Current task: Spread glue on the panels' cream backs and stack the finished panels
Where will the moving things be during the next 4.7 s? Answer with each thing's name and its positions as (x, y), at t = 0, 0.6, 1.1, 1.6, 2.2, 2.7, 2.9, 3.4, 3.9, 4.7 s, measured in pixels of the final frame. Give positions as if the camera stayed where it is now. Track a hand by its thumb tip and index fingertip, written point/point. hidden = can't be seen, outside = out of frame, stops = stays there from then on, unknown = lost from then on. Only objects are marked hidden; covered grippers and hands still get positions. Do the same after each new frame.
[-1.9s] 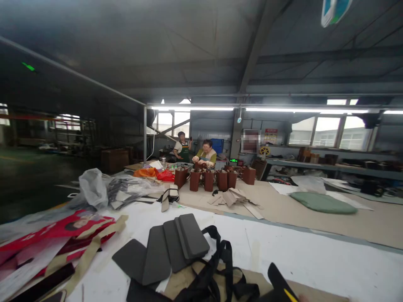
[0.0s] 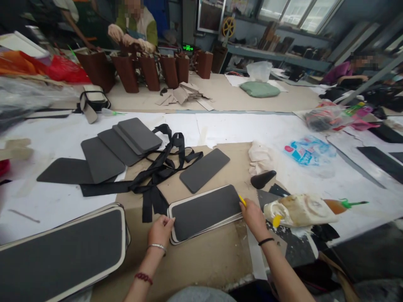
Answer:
dark grey foam panel: (206, 211) (207, 212) (204, 212) (207, 210) (207, 210) (204, 214) (200, 216) (199, 217) (199, 215) (201, 214)
right hand: (242, 204)/(243, 205) (240, 205)/(242, 207) (241, 205)/(242, 207) (241, 205)/(243, 207) (240, 205)/(242, 207) (241, 205)/(243, 206) (239, 203)/(239, 205) (233, 203)/(236, 207) stops

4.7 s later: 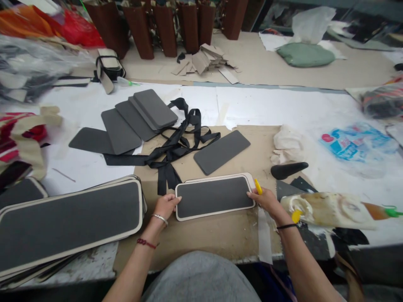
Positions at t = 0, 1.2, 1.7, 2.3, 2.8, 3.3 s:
yellow-handled glue brush: (259, 188) (258, 190) (280, 196) (173, 207) (151, 211) (157, 206)
dark grey foam panel: (214, 196) (213, 198) (227, 198) (95, 207) (88, 213) (99, 210)
cream backing panel: (214, 197) (214, 199) (226, 200) (72, 220) (71, 221) (89, 215)
left hand: (183, 197)/(176, 204) (185, 198)/(178, 204) (190, 198)/(183, 205) outside outside outside
right hand: (249, 193)/(255, 197) (249, 194)/(255, 198) (264, 198)/(271, 205) (144, 202)/(170, 195) (120, 209)/(149, 204) (131, 207)/(153, 205)

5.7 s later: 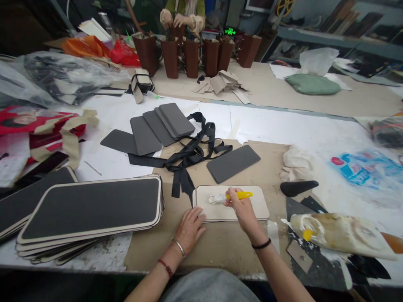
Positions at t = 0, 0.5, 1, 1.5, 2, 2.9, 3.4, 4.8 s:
yellow-handled glue brush: (232, 196) (245, 195) (278, 201) (252, 203) (214, 199) (269, 205) (255, 215) (243, 218)
right hand: (229, 188)/(227, 194) (243, 192)/(243, 194) (273, 196)/(272, 197) (246, 202)/(243, 198) (213, 199)/(210, 197) (267, 203)/(264, 200) (251, 213)/(250, 212) (240, 218)/(239, 214)

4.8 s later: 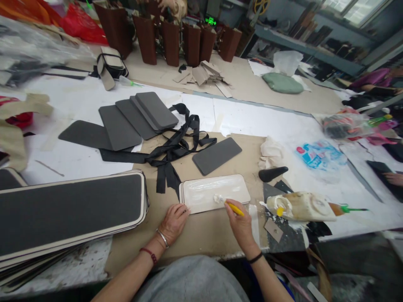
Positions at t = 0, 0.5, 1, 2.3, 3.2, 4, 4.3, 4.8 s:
yellow-handled glue brush: (229, 205) (226, 216) (204, 215) (252, 192) (254, 197) (206, 191) (212, 207) (255, 203)
right hand: (227, 205)/(226, 202) (229, 213)/(225, 206) (206, 215)/(203, 211) (250, 190)/(248, 189) (251, 196)/(249, 193) (204, 190)/(203, 190) (211, 204)/(210, 204) (255, 202)/(253, 200)

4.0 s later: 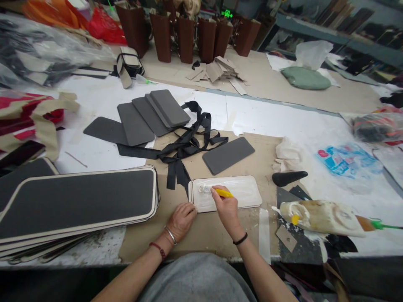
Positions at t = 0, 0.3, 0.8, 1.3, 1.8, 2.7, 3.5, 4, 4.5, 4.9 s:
yellow-handled glue brush: (216, 191) (221, 208) (267, 208) (264, 200) (208, 176) (251, 156) (277, 164) (322, 177) (263, 215) (261, 196)
dark grey foam panel: (228, 155) (228, 155) (228, 155) (228, 155) (228, 155) (228, 155) (242, 157) (268, 160) (223, 208) (225, 193)
left hand: (194, 213)/(198, 212) (193, 214)/(198, 212) (192, 214)/(197, 213) (193, 214)/(198, 212) (203, 207)/(203, 197) (198, 203)/(200, 195) unknown
right hand: (214, 190)/(213, 190) (220, 205)/(219, 204) (267, 207)/(266, 205) (259, 197)/(257, 197) (210, 179)/(214, 179) (252, 158)/(251, 159) unknown

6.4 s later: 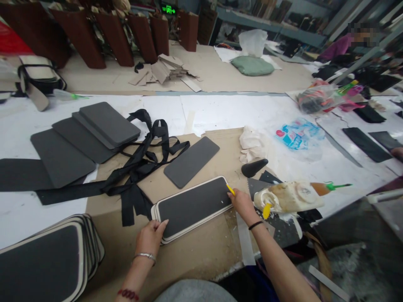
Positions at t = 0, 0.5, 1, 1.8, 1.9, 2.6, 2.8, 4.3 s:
yellow-handled glue brush: (231, 190) (235, 188) (238, 189) (234, 201) (234, 202) hidden hidden (253, 213)
dark grey foam panel: (194, 208) (198, 203) (194, 207) (191, 213) (191, 213) (208, 214) (123, 231) (13, 285)
cream backing panel: (194, 209) (194, 209) (192, 211) (189, 218) (189, 218) (202, 222) (86, 263) (13, 286)
left hand: (166, 221)/(160, 233) (164, 221)/(158, 224) (157, 218)/(154, 222) (152, 225)/(148, 233) (152, 225)/(148, 233) (153, 236)/(152, 244) outside (173, 252)/(174, 248)
right hand: (229, 193)/(231, 196) (232, 192)/(235, 193) (230, 192)/(231, 197) (224, 204)/(230, 209) (224, 204)/(231, 210) unknown

